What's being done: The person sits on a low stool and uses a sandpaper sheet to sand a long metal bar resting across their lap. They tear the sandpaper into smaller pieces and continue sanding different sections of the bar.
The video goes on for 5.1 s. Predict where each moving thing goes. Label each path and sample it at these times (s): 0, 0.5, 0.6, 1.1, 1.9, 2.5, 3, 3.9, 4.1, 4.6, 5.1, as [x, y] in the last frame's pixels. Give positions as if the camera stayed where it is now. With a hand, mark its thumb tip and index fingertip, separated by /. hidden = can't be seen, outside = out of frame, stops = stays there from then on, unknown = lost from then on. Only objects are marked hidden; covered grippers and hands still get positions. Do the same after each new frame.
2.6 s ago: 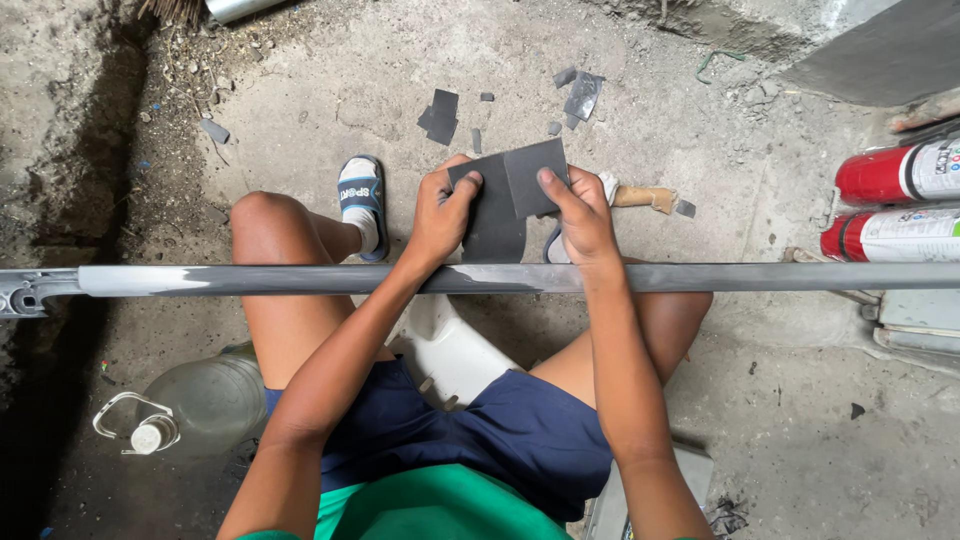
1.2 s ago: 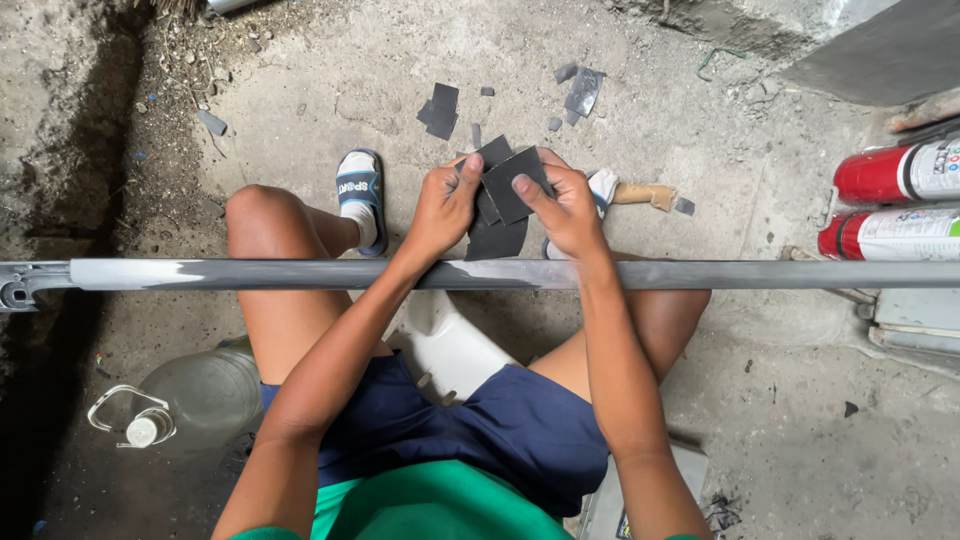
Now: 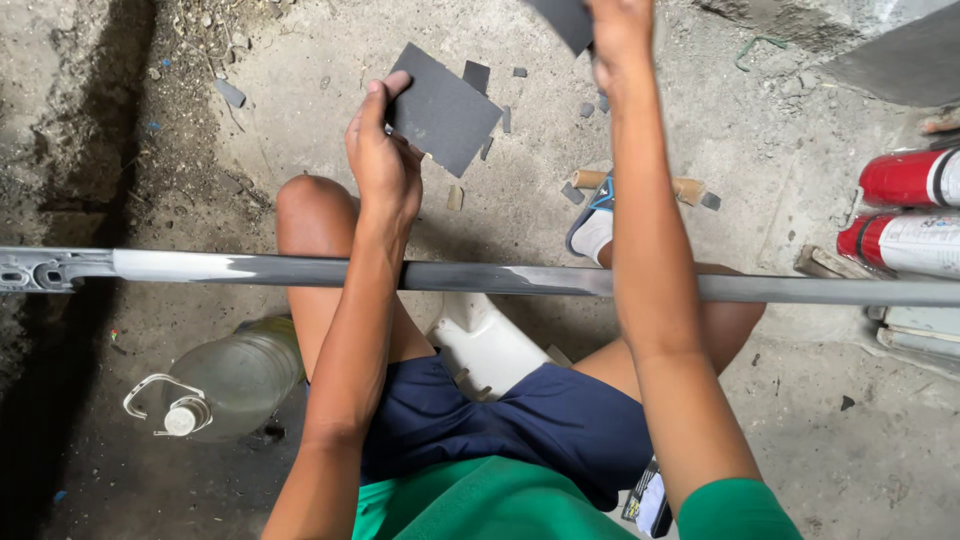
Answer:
gray sandpaper with yellow backing: [442, 110] [464, 107] [470, 109] [523, 167] [553, 152] [529, 164] [529, 166] [536, 187] [540, 192] [529, 179] [525, 172]
left hand: [370, 84]/[406, 79] [430, 93]/[432, 72] [444, 96]/[435, 63] [513, 157]/[506, 111] [515, 156]/[513, 121] [507, 146]/[506, 130] [507, 147]/[506, 132] [516, 160]/[514, 154] [518, 166]/[517, 160] [503, 151]/[503, 145] [500, 144]/[500, 141]
right hand: outside [609, 26]/[609, 11] [608, 58]/[604, 26] [537, 192]/[537, 142] [574, 161]/[579, 137] [536, 179]/[543, 141] [536, 181]/[542, 157] [559, 165]/[563, 164] [566, 162]/[572, 164] [548, 168]/[554, 165] [541, 172]/[548, 179]

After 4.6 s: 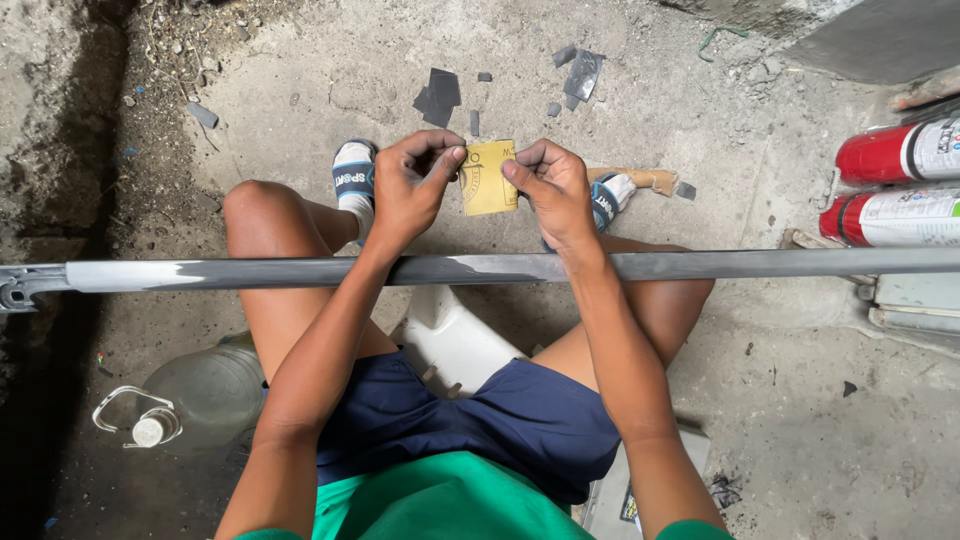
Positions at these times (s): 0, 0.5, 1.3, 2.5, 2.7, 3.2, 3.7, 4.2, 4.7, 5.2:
gray sandpaper with yellow backing: [489, 177] [485, 170] [493, 155] [494, 164] [493, 164] [506, 180] [508, 183] [502, 177] [498, 169] [481, 145]
left hand: [458, 150]/[460, 145] [456, 143]/[457, 142] [473, 158]/[471, 185] [475, 164]/[467, 191] [475, 164]/[467, 193] [489, 181]/[478, 204] [491, 184]/[477, 209] [483, 175]/[474, 199] [477, 168]/[473, 192] [461, 148]/[464, 170]
right hand: [507, 165]/[514, 162] [501, 169]/[509, 177] [511, 157]/[519, 172] [504, 180]/[500, 203] [505, 179]/[500, 202] [524, 159]/[531, 193] [533, 150]/[535, 181] [521, 160]/[503, 164] [510, 169]/[489, 175] [491, 175]/[487, 178]

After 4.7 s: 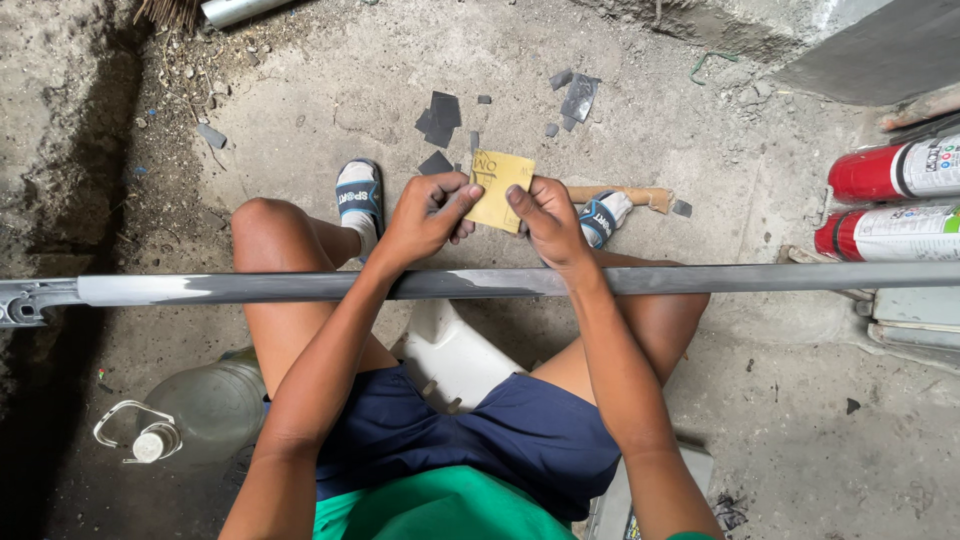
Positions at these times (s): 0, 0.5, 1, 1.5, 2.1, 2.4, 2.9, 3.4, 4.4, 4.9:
long gray metal bar: [502, 282] [502, 282] [502, 282] [502, 282] [502, 282] [502, 282] [502, 282] [502, 282] [503, 275] [499, 240]
gray sandpaper with yellow backing: [499, 191] [483, 167] [482, 157] [493, 187] [492, 189] [535, 171] [589, 127] [619, 150] [679, 207] [640, 264]
dark gray sandpaper piece: hidden hidden hidden hidden hidden [434, 155] [416, 148] [406, 137] [458, 108] [458, 108]
left hand: [479, 190]/[475, 213] [464, 171]/[466, 191] [470, 180]/[464, 187] [492, 222]/[484, 181] [456, 157]/[465, 178] [404, 131]/[428, 136] [412, 139]/[416, 123] [428, 121]/[427, 101] [411, 317]/[411, 260] [303, 253]/[272, 227]
right hand: [511, 191]/[490, 197] [493, 197]/[489, 199] [478, 195]/[510, 142] [500, 196]/[497, 156] [534, 165]/[527, 178] [564, 156]/[554, 159] [626, 131]/[610, 122] [653, 138]/[649, 130] [690, 204]/[694, 180] [657, 252]/[636, 239]

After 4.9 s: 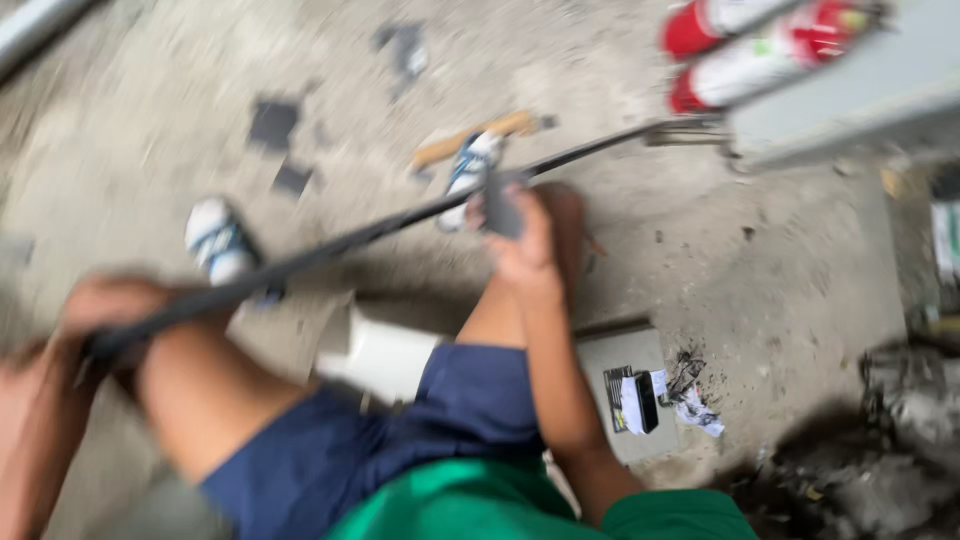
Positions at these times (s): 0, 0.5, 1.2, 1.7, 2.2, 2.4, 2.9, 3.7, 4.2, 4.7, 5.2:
long gray metal bar: [367, 234] [389, 225] [250, 217] stops
gray sandpaper with yellow backing: [504, 204] [498, 205] [399, 207] [380, 200] [379, 206] [381, 208] [383, 207] [364, 204] [365, 196] stops
left hand: [149, 342]/[94, 330] [89, 383]/[55, 337] [393, 244]/[382, 197] [382, 219]/[369, 211] [370, 212]/[355, 192] [367, 213]/[354, 196] [362, 211]/[356, 200] [355, 214]/[360, 212] [359, 209]/[360, 206] [361, 205]/[370, 229] [355, 200]/[359, 238]
right hand: [513, 186]/[491, 181] [524, 183]/[482, 181] [399, 179]/[393, 176] [400, 210]/[391, 188] [386, 207]/[388, 188] [387, 220]/[385, 193] [383, 214]/[385, 201] [372, 213]/[378, 209] [374, 209]/[372, 211] [381, 206]/[375, 215] [381, 204]/[368, 207]

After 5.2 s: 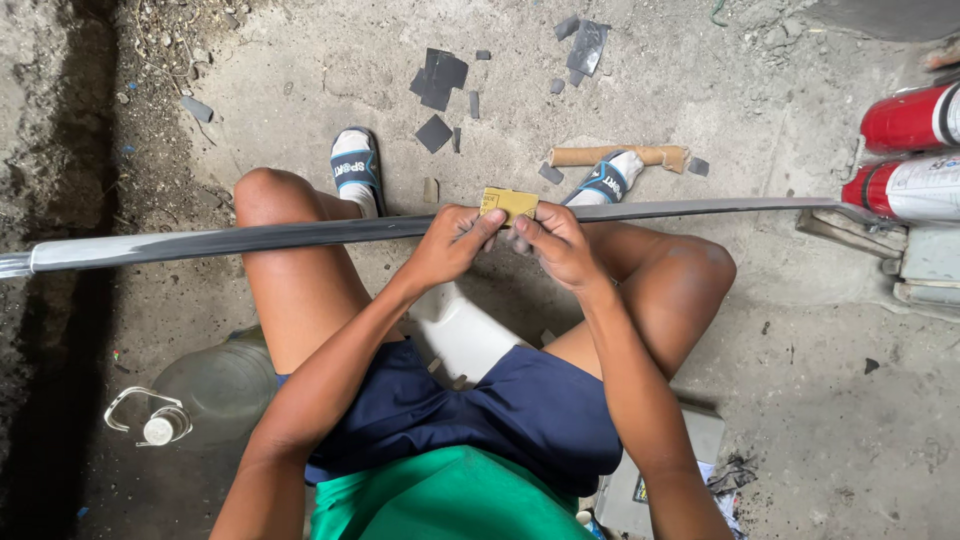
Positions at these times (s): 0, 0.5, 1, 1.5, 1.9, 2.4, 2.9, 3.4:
long gray metal bar: [425, 225] [425, 225] [425, 225] [425, 225] [425, 225] [425, 225] [425, 225] [454, 211]
gray sandpaper with yellow backing: [509, 204] [505, 210] [500, 202] [506, 215] [508, 221] [596, 187] [595, 183] [551, 202]
small yellow-backed sandpaper piece: hidden hidden hidden hidden hidden [465, 156] [483, 123] [509, 103]
left hand: [498, 213]/[483, 247] [493, 212]/[501, 193] [492, 200]/[493, 188] [495, 201]/[497, 209] [495, 197]/[496, 205] [464, 150]/[466, 136] [470, 166]/[484, 121] [402, 254]/[383, 206]
right hand: [520, 223]/[504, 220] [522, 222]/[509, 190] [506, 221]/[503, 185] [520, 215]/[519, 206] [523, 203]/[525, 201] [601, 179]/[602, 168] [596, 176]/[616, 152] [549, 200]/[554, 179]

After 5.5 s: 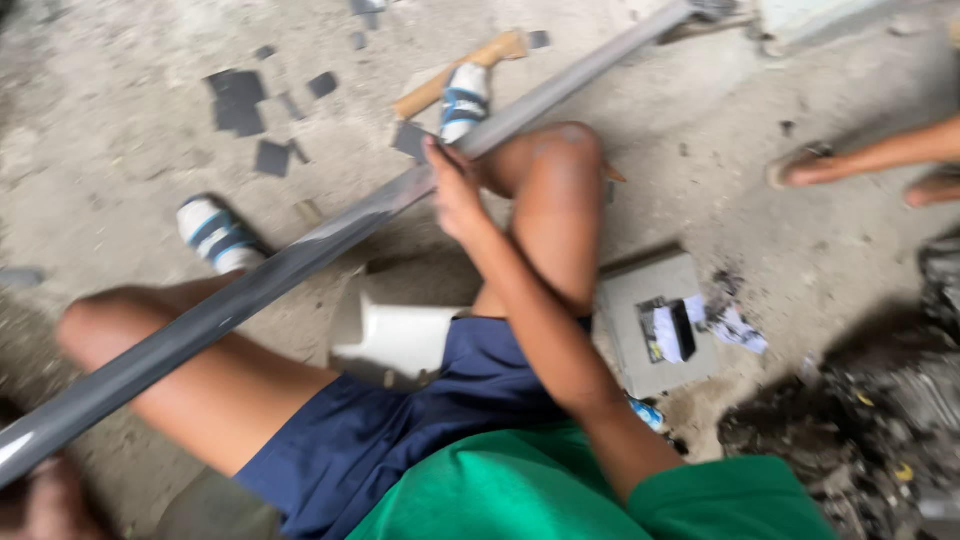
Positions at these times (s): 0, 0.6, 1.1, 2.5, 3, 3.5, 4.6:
long gray metal bar: [360, 220] [339, 252] [339, 244] [301, 237] [300, 236] [293, 235] [291, 236]
gray sandpaper with yellow backing: [438, 147] [360, 204] [376, 194] [363, 179] [358, 180] [359, 176] [361, 172]
right hand: [430, 140]/[422, 141] [378, 226]/[357, 209] [386, 221]/[372, 202] [377, 206]/[365, 184] [370, 202]/[359, 181] [371, 199]/[362, 178] [378, 196]/[367, 177]

